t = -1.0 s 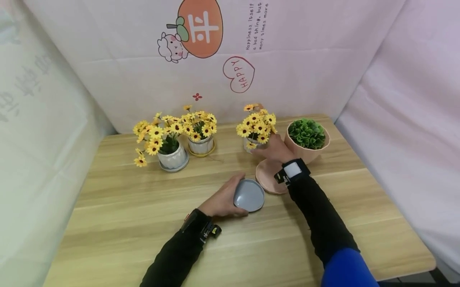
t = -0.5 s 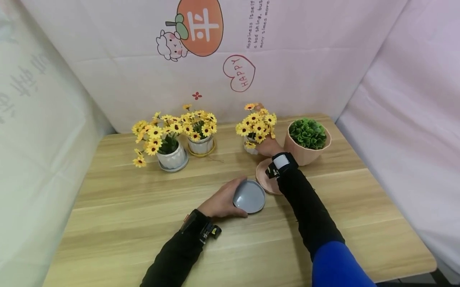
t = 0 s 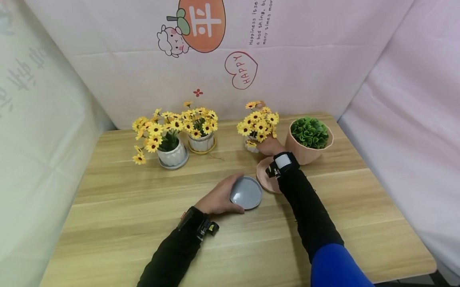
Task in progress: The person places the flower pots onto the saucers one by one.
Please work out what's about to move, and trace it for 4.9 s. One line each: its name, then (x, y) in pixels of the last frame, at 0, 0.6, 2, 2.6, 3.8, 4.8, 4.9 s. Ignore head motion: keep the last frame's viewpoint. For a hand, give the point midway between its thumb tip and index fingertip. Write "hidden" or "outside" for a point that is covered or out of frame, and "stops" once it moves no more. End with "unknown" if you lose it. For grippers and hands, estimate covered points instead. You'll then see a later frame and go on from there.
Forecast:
gray round saucer: (246, 193) (232, 185) (207, 175) stops
white pot of yellow flowers: (257, 131) (257, 131) (257, 131) (254, 134) (249, 138) (238, 148) (237, 149)
left hand: (249, 191) (234, 185) (209, 175) stops
right hand: (256, 132) (256, 132) (256, 133) (255, 137) (249, 141) (236, 155) (235, 156)

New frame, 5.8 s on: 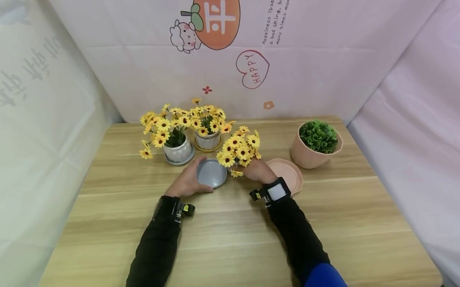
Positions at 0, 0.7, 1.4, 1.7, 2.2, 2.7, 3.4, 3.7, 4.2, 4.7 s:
white pot of yellow flowers: (239, 153) (238, 152) (221, 158) (215, 161) (211, 164) (210, 165) (212, 165) (212, 165) (210, 164) (205, 161)
right hand: (236, 158) (236, 158) (220, 165) (214, 168) (210, 169) (209, 170) (217, 172) (217, 170) (217, 170) (213, 166)

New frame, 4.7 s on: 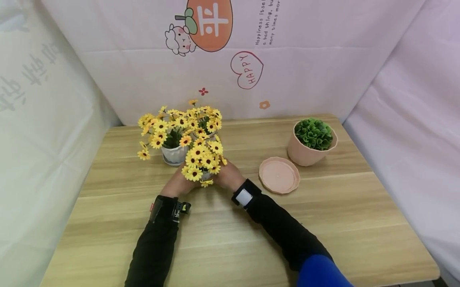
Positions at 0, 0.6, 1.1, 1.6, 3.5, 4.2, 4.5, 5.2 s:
white pot of yellow flowers: (203, 161) (198, 158) (196, 156) (192, 152) (179, 140) (177, 138) (177, 138) (177, 143)
white pot of yellow flowers: (169, 139) (167, 138) (164, 135) (160, 132) (151, 122) stops
gray round saucer: (175, 160) (173, 159) (170, 158) (166, 156) (157, 145) stops
left hand: (208, 169) (203, 169) (201, 166) (199, 163) (186, 153) (184, 151) (183, 150) (186, 160)
right hand: (211, 166) (208, 166) (207, 164) (205, 163) (198, 156) (196, 154) (198, 153) (201, 152)

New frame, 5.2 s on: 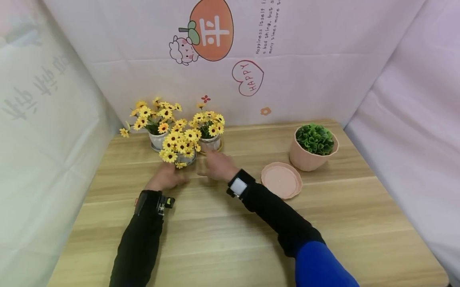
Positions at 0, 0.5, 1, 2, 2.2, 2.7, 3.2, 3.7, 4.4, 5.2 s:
pink scalloped saucer: (282, 180) (282, 180) (282, 180) (277, 180) (271, 180) (256, 181) (234, 180) (219, 176) stops
pink pot with green plant: (313, 147) (313, 147) (313, 147) (313, 146) (313, 147) (313, 147) (314, 147) (312, 146) (310, 146) (295, 149)
left hand: (189, 165) (215, 180) (264, 180) (274, 181) (269, 181) (253, 181) (232, 181) (217, 177) stops
right hand: (203, 157) (254, 150) (311, 149) (305, 156) (306, 156) (306, 156) (306, 156) (304, 155) (303, 156) (289, 159)

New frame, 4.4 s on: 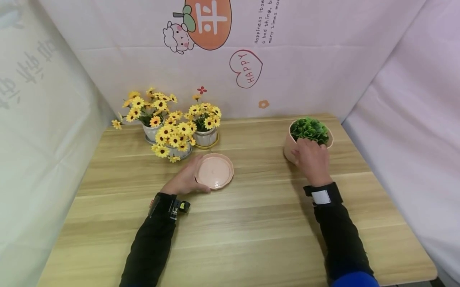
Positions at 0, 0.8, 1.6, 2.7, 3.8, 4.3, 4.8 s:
pink scalloped saucer: (215, 171) (215, 171) (215, 171) (214, 170) (212, 177) (211, 181) (210, 183)
pink pot with green plant: (308, 141) (293, 144) (273, 149) (252, 155) (221, 149) (212, 158) (212, 159)
right hand: (301, 151) (287, 155) (269, 163) (251, 172) (223, 166) (213, 175) (214, 175)

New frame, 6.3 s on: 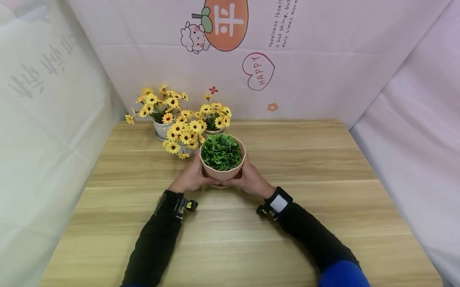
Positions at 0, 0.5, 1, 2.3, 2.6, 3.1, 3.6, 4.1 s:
pink scalloped saucer: (221, 181) (227, 180) (233, 178) (244, 171) (246, 168) (248, 164) (249, 160) (250, 156)
pink pot with green plant: (222, 158) (229, 156) (236, 154) (247, 147) (250, 144) (252, 139) (253, 136) (254, 132)
left hand: (219, 160) (226, 161) (232, 157) (244, 149) (247, 146) (249, 143) (250, 139) (250, 136)
right hand: (233, 162) (238, 161) (245, 159) (256, 153) (258, 149) (260, 145) (262, 142) (264, 139)

